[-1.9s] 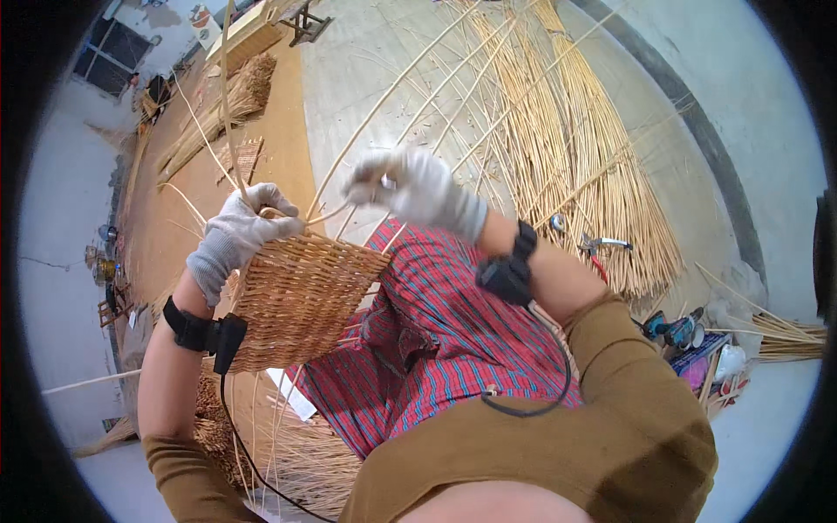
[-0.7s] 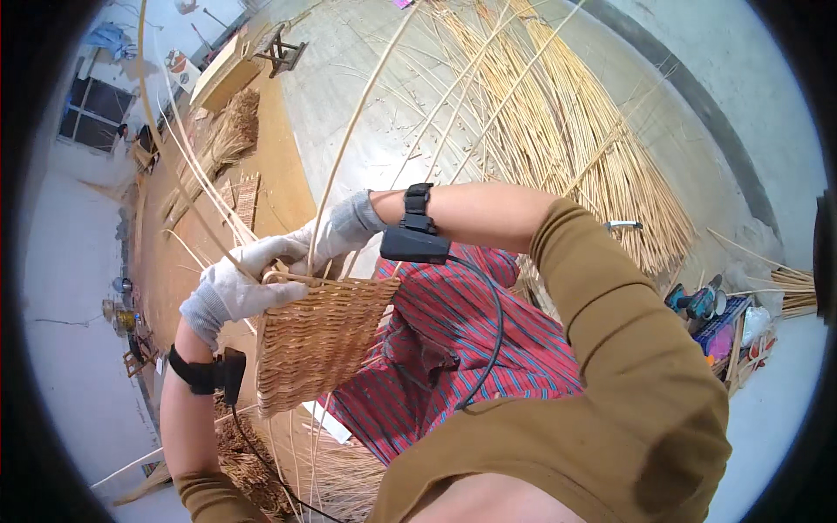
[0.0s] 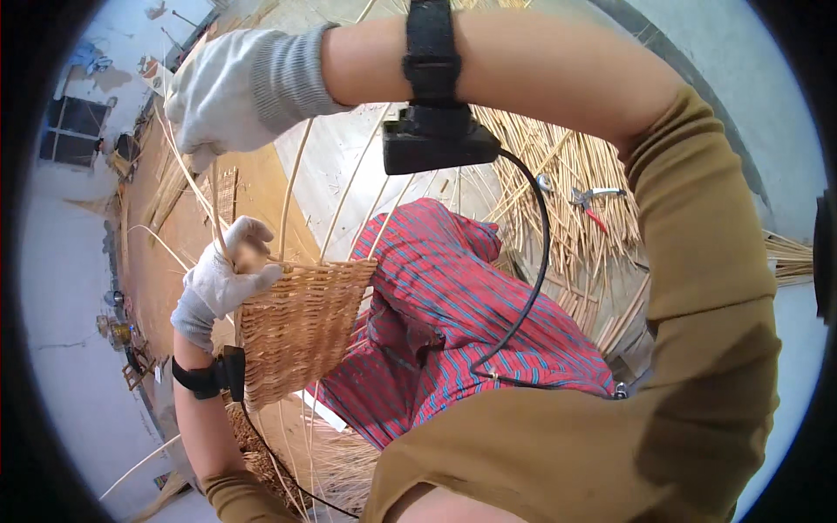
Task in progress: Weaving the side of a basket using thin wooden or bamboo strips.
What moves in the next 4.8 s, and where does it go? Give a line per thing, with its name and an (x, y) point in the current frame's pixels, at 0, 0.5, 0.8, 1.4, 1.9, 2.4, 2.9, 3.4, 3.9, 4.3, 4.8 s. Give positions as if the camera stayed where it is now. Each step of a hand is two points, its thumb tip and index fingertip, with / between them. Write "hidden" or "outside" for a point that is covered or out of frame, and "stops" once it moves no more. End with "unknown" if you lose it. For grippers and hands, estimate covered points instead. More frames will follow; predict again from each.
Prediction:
woven wicker basket with long protruding strips: (301, 324) (296, 325) (288, 330) (263, 345) hidden (164, 376) (294, 364) (292, 360) (290, 389) (292, 388) (287, 375)
left hand: (271, 274)/(265, 242) (269, 270)/(259, 233) (272, 245)/(265, 246) (218, 287)/(196, 295) unknown
right hand: (213, 153)/(207, 147) (325, 239)/(333, 233) (328, 270)/(326, 265) (310, 284)/(315, 240) unknown

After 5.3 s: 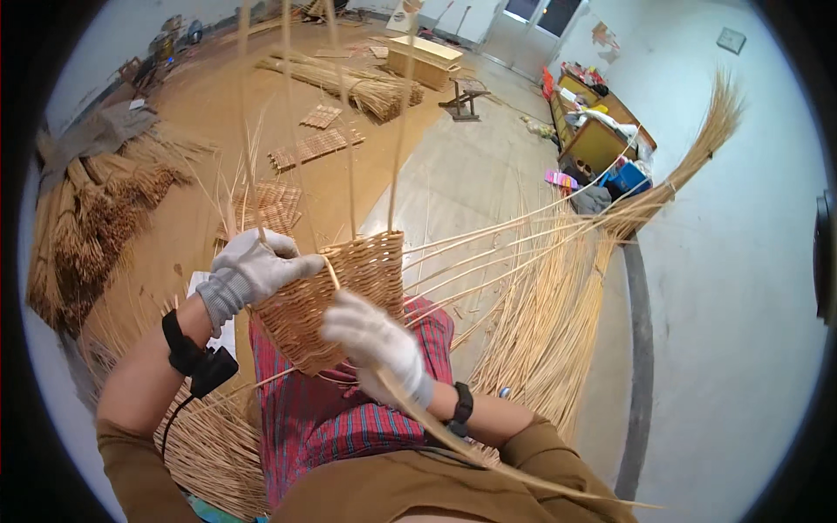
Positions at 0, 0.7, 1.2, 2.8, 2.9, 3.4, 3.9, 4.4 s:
woven wicker basket with long protruding strips: (330, 298) (330, 297) (343, 302) (345, 311) (346, 314) (347, 310) (361, 316) (354, 323)
left hand: (315, 265)/(290, 267) (304, 272)/(300, 244) (310, 286)/(310, 249) (347, 266)/(331, 223) (343, 270)/(334, 218) (347, 279)/(341, 246) (347, 278)/(338, 250) (370, 279)/(358, 261)
right hand: (379, 303)/(359, 292) (285, 170)/(288, 149) (381, 116)/(374, 88) (342, 162)/(346, 161) (327, 181)/(333, 171) (251, 100)/(268, 73) (466, 221)/(452, 217) (444, 296)/(434, 282)

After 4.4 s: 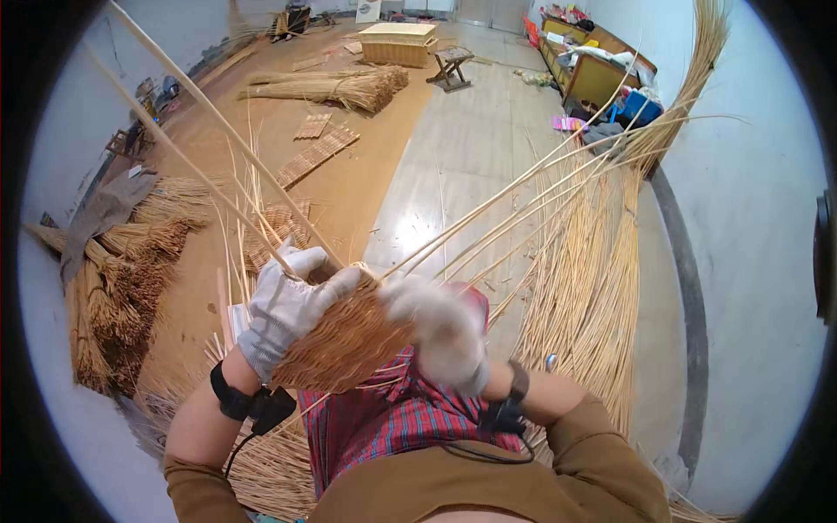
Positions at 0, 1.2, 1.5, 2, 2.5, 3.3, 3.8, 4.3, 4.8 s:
woven wicker basket with long protruding strips: (347, 337) (358, 331) (341, 331) (354, 329) (334, 327) (368, 333) (380, 334) stops
short thick wooden stick: hidden hidden hidden (491, 428) (509, 412) (513, 300) (371, 186) (342, 208) (342, 213)
left hand: (352, 292)/(339, 276) (343, 282)/(341, 251) (307, 250)/(309, 235) (325, 239)/(311, 226) (295, 237)/(293, 222) (343, 264)/(339, 241) (373, 301)/(353, 257) (378, 298)/(365, 247) (379, 295)/(377, 249)
right hand: (413, 301)/(400, 288) (386, 197)/(375, 189) (484, 331)/(473, 328) (484, 446)/(484, 441) (502, 427)/(502, 411) (511, 305)/(499, 297) (365, 209)/(355, 208) (345, 216)/(328, 223) (349, 221)/(326, 217)

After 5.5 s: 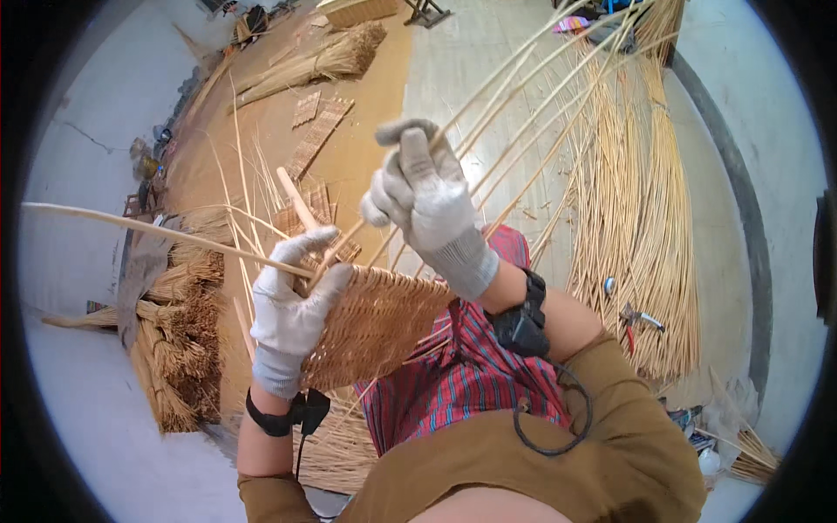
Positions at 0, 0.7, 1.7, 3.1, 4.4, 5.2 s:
woven wicker basket with long protruding strips: (371, 324) (367, 327) (358, 323) (351, 333) (368, 322) (363, 322)
short thick wooden stick: (302, 212) (283, 213) (281, 318) hidden hidden hidden
left hand: (340, 271)/(326, 233) (335, 268)/(329, 262) (324, 246)/(319, 251) (331, 255)/(325, 239) (336, 254)/(330, 243) (332, 234)/(328, 241)
right hand: (412, 121)/(378, 127) (379, 119)/(352, 133) (441, 269)/(419, 269) (354, 259)/(372, 248) (381, 207)/(394, 197) (332, 258)/(306, 248)

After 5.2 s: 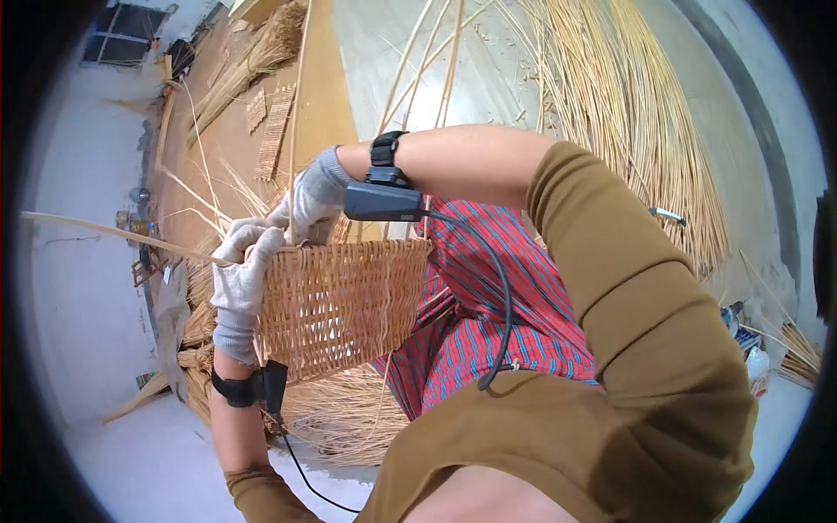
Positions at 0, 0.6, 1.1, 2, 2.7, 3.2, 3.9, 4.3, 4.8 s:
woven wicker basket with long protruding strips: (340, 306) (331, 313) (333, 315) (320, 315) (149, 388) (88, 361) (98, 334) (338, 335) (332, 330)
left hand: (272, 235)/(274, 241) (278, 251)/(277, 228) (287, 245)/(272, 214) (324, 240)/(295, 239) (92, 371)/(93, 365) unknown
right hand: (290, 254)/(267, 252) (165, 281)/(163, 278) (301, 123)/(317, 101) (361, 263)/(371, 250) (180, 273)/(145, 256) (82, 245)/(57, 238) (79, 209)/(66, 221) (327, 301)/(312, 262) (299, 267)/(318, 245)

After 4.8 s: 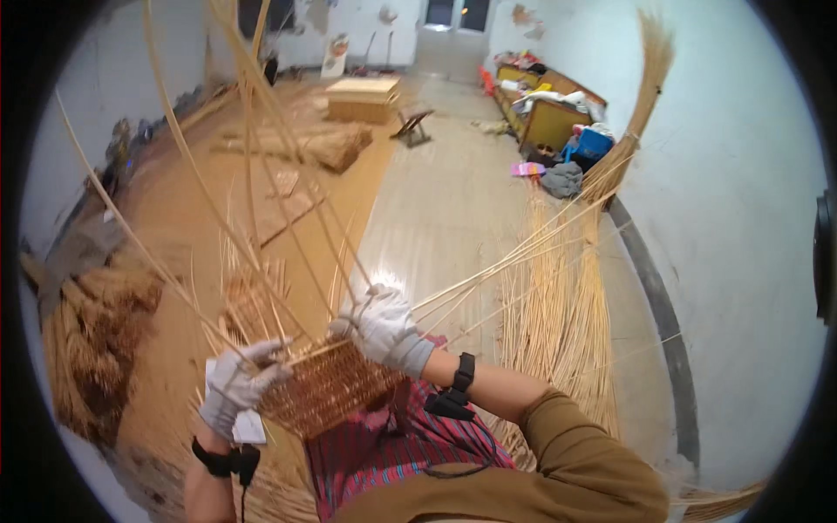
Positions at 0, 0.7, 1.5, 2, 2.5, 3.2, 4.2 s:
left hand: (285, 371)/(286, 345) (293, 373)/(287, 353) (298, 372)/(289, 339) (297, 376)/(281, 338) (303, 385)/(289, 351) (304, 386)/(292, 356) (324, 363)/(303, 333)
right hand: (335, 326)/(352, 321) (341, 337)/(345, 325) (333, 356)/(327, 347) (268, 297)/(267, 276) (170, 300)/(177, 236) (399, 305)/(391, 299) (289, 286)/(290, 272)

